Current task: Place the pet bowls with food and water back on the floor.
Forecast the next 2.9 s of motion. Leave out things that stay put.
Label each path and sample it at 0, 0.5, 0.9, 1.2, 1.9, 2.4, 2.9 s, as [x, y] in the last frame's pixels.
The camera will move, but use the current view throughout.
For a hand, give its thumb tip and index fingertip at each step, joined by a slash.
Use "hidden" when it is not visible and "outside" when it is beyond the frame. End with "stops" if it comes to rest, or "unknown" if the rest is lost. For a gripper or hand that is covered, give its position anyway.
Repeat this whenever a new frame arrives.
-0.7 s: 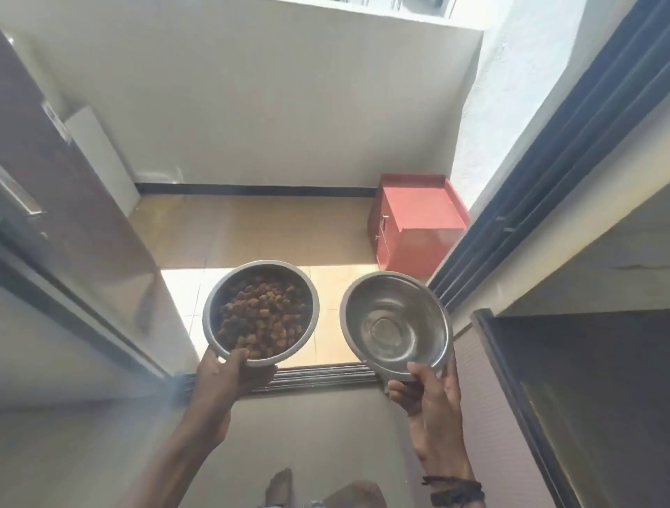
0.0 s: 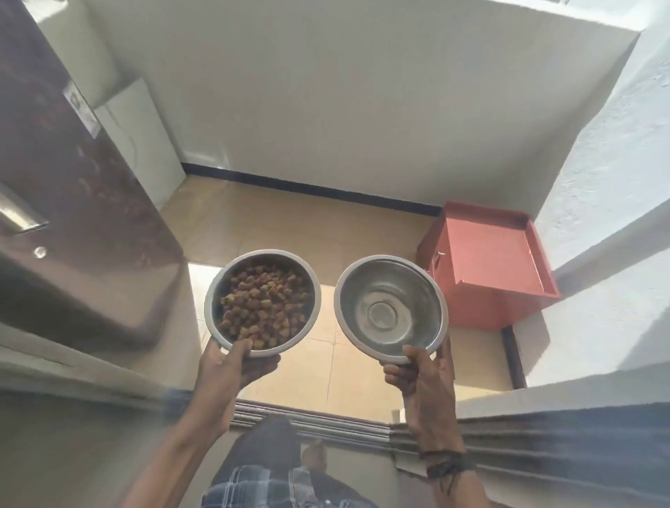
steel bowl of pet kibble: [263, 306] [293, 226] [298, 207] [302, 237] [298, 289] stops
steel water bowl: [390, 309] [384, 219] [369, 215] [354, 243] [339, 292] stops
left hand: [249, 340]/[244, 326] [286, 251]/[281, 242] [294, 223]/[288, 215] [299, 250]/[292, 244] [295, 300]/[292, 294] [296, 301]/[293, 296] [300, 300]/[297, 299]
right hand: [400, 350]/[418, 319] [391, 247]/[402, 226] [373, 231]/[386, 219] [357, 257]/[372, 243] [342, 303]/[350, 291] stops

